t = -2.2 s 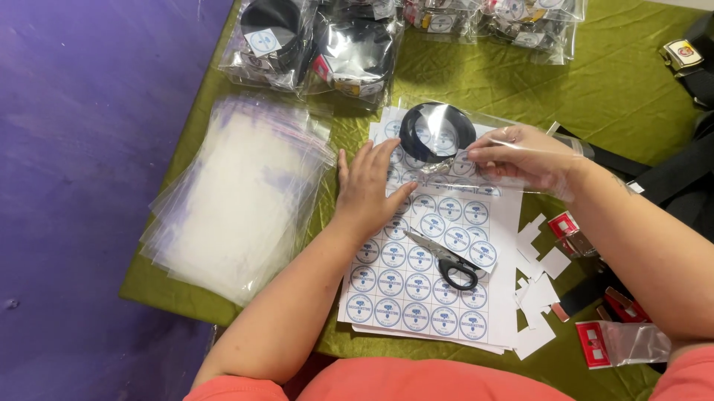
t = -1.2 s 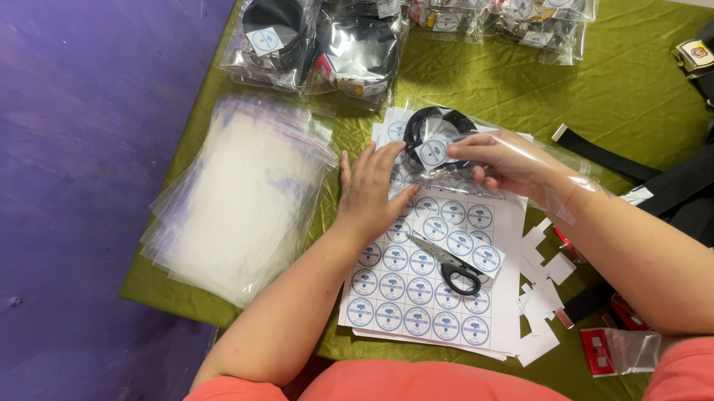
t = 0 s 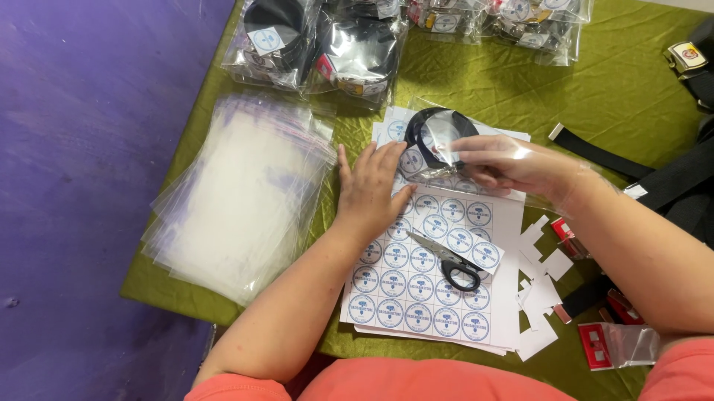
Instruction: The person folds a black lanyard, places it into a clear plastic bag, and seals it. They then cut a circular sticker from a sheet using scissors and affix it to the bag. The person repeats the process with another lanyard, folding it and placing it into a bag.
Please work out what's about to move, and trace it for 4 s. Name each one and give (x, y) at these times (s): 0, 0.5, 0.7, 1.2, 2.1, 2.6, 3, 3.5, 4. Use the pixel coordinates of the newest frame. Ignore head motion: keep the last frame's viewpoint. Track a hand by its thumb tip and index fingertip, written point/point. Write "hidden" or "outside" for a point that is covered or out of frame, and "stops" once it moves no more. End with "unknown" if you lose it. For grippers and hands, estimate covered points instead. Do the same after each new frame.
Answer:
clear plastic bag with coiled black belt: (455, 146) (460, 152) (461, 158) (463, 149) (470, 159) (460, 161) (454, 159) (451, 161) (443, 177)
cut-out blue logo sticker: (412, 160) (412, 160) (434, 207) (437, 195) hidden hidden hidden hidden hidden
left hand: (415, 187)/(404, 146) (436, 199)/(412, 171) (429, 182)/(420, 175) (459, 95)/(443, 117) (439, 135)/(436, 125) (413, 132)/(422, 135) (409, 128)/(416, 134) (402, 121)/(408, 134) (397, 130)/(398, 152)
right hand: (463, 156)/(439, 148) (622, 157)/(620, 145) (602, 186)/(614, 176) (506, 169)/(504, 181) (542, 136)/(542, 140) (512, 150)/(511, 144) (511, 147)/(511, 141) (518, 144)/(512, 142) (518, 154)/(515, 134)

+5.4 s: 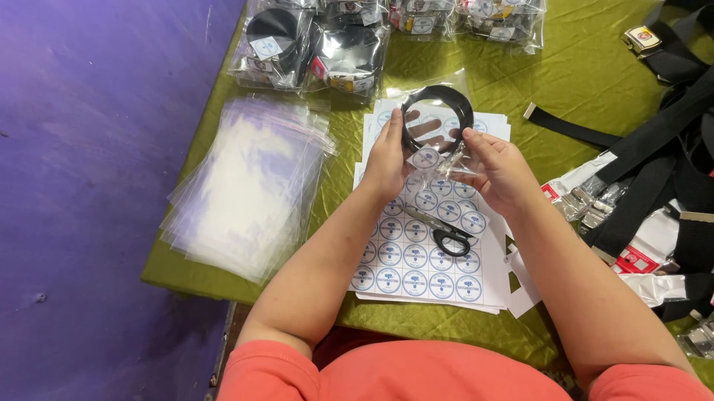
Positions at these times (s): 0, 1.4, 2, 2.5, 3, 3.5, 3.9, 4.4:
clear plastic bag with coiled black belt: (436, 128) (418, 44) (340, 45) (339, 47) (331, 48) (349, 57) stops
cut-out blue logo sticker: (425, 158) (401, 70) (329, 64) (326, 65) (319, 68) (330, 62) stops
left hand: (395, 109)/(420, 112) (412, 156)/(414, 149) (418, 165)/(412, 152) (419, 165)/(419, 151) (414, 160)/(413, 155) (404, 161)/(403, 157) (408, 159)/(411, 155) (434, 201)/(430, 179)
right hand: (465, 130)/(454, 138) (446, 50)/(443, 63) (357, 40)/(364, 51) (353, 35)/(377, 23) (318, 54)/(325, 27) (377, 136)/(382, 105) (509, 169)/(509, 159) (472, 227)/(479, 213)

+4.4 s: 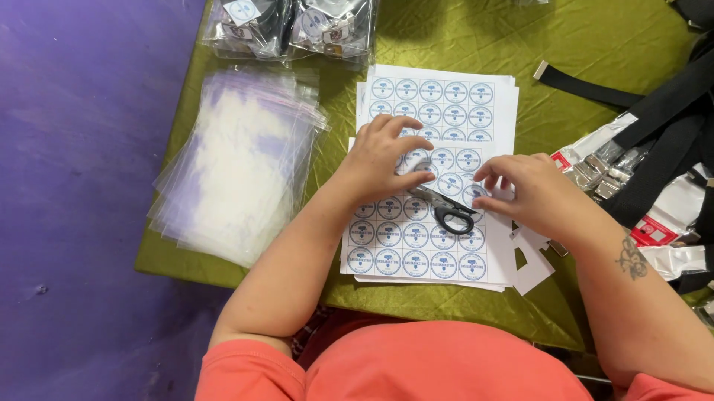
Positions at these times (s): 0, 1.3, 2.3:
black belt with yellow buckle and red tag: hidden (639, 140) (637, 119)
cut-out blue logo sticker: (476, 195) (455, 148) (455, 148)
left hand: (432, 177)/(427, 153) (413, 154)/(426, 147) (413, 153)/(424, 147)
right hand: (473, 203)/(480, 187) (617, 134)/(608, 132) (624, 117)/(612, 109)

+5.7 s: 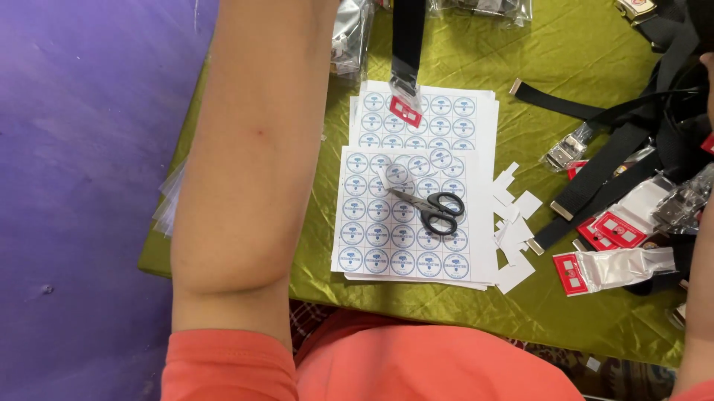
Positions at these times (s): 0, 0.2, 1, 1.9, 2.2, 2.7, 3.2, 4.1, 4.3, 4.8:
black belt with yellow buckle and red tag: hidden (413, 18) (530, 19) (331, 41) (316, 47) (280, 105) (287, 142) (334, 109) (329, 109) (284, 151)

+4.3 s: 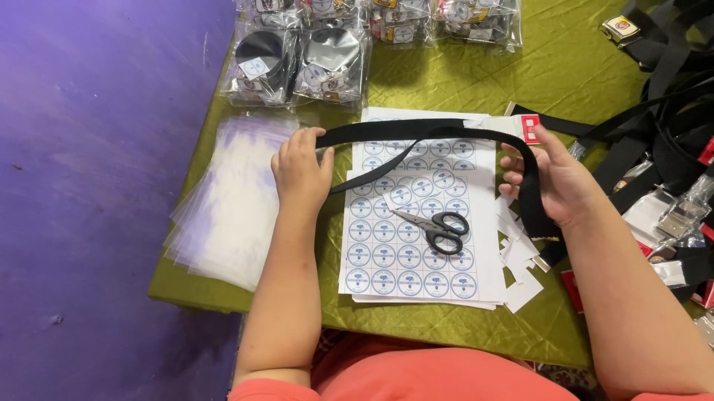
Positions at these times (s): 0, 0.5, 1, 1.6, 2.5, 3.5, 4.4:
black belt with yellow buckle and red tag: (332, 137) (290, 178) (243, 153) (268, 139) (262, 152) (260, 155) (268, 137)
left hand: (329, 150)/(324, 133) (477, 204)/(480, 153) (383, 142)/(400, 145) (455, 165)/(447, 171) (453, 162)/(442, 171) (469, 152)/(455, 166) (419, 176)/(412, 179)
right hand: (533, 134)/(503, 148) (494, 185)/(476, 186) (519, 185)/(521, 198) (514, 177)/(491, 158) (497, 170)/(491, 193) (499, 161)/(483, 184) (538, 132)/(527, 160)

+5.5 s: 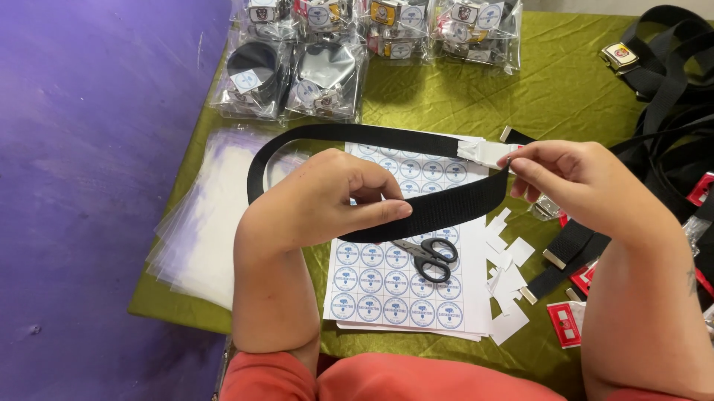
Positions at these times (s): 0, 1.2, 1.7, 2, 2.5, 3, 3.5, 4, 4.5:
black belt with yellow buckle and red tag: (260, 167) (268, 167) (275, 175) (287, 182) (418, 217) (429, 206) (446, 215) (444, 201) (446, 203)
left hand: (406, 213)/(397, 216) (418, 225)/(401, 225) (412, 208)/(402, 219) (447, 215)/(430, 224) (410, 213)/(400, 221) (398, 201)/(383, 216) (436, 213)/(420, 219) (394, 204)/(386, 206) (409, 205)/(400, 207)
right hand: (516, 164)/(499, 171) (499, 215)/(501, 228) (502, 194)/(492, 201) (464, 217)/(459, 216) (498, 205)/(507, 225) (508, 186)/(511, 204) (481, 214)/(482, 218) (525, 191)/(530, 203) (515, 189)/(507, 178)

